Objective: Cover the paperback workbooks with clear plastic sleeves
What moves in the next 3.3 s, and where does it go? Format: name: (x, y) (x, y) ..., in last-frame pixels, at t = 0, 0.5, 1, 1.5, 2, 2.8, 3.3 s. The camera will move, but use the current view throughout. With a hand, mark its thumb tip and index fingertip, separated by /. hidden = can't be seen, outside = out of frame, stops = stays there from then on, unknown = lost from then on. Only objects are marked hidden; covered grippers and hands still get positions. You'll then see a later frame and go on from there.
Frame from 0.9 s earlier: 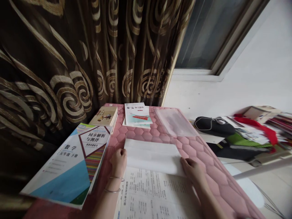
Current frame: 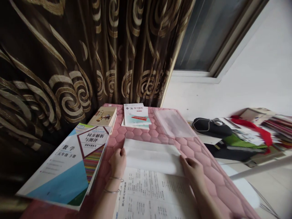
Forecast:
left hand: (123, 149)/(125, 154) (130, 124)/(127, 125) (123, 151)/(124, 155) (121, 152)/(125, 155) (122, 150)/(124, 153) (125, 148)/(125, 150) (123, 150)/(125, 154)

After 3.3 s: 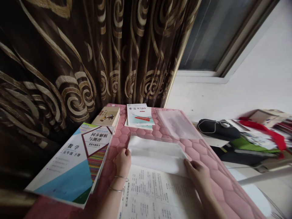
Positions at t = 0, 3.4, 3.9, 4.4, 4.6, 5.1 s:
clear plastic book sleeve: (156, 151) (159, 147) (159, 150) (160, 152) (162, 154) (161, 156)
open paperback workbook: (158, 183) (157, 182) (157, 185) (159, 187) (160, 189) (159, 190)
left hand: (126, 150)/(128, 154) (128, 138)/(125, 139) (128, 146)/(129, 151) (128, 145)/(126, 152) (132, 144)/(126, 140) (132, 145)/(131, 147)
right hand: (185, 159)/(187, 169) (132, 127)/(135, 130) (133, 125)/(137, 130) (141, 133)/(137, 129) (139, 131)/(139, 134) (138, 133)/(131, 131)

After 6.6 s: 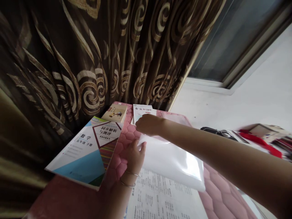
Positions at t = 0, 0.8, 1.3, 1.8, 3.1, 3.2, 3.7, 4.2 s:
clear plastic book sleeve: (172, 156) (174, 157) (173, 155) (170, 152) (162, 148) (161, 147) (162, 147) (163, 150)
open paperback workbook: (167, 187) (167, 187) (166, 186) (165, 185) (162, 181) (162, 180) stops
left hand: (143, 142)/(141, 143) (142, 141)/(140, 146) (140, 140)/(140, 147) (139, 139)/(137, 147) (133, 136)/(133, 138) (134, 135)/(132, 138) (132, 137)/(131, 139) unknown
right hand: (147, 130)/(145, 132) (148, 131)/(146, 136) (145, 132)/(142, 135) (145, 131)/(145, 134) (195, 159)/(194, 168) (195, 158)/(195, 164) (195, 162)/(199, 174) (192, 162)/(191, 170)

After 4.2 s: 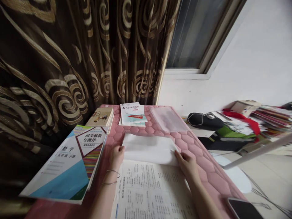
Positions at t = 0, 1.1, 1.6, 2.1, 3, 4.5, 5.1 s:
clear plastic book sleeve: (150, 146) (154, 139) (148, 147) stops

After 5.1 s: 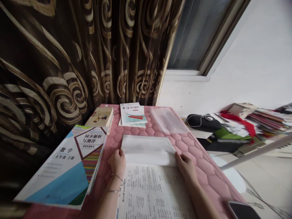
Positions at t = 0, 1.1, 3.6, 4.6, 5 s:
clear plastic book sleeve: (148, 148) (146, 146) (141, 152) (144, 151) (144, 150)
open paperback workbook: (151, 176) (148, 175) (143, 183) (146, 180) (146, 180)
left hand: (119, 150)/(122, 155) (119, 150)/(121, 155) outside/(160, 206) (135, 160)/(135, 149) (137, 152)/(135, 143)
right hand: (174, 153)/(175, 160) (174, 153)/(173, 161) (172, 156)/(171, 160) (152, 165)/(152, 153) (156, 158)/(158, 151)

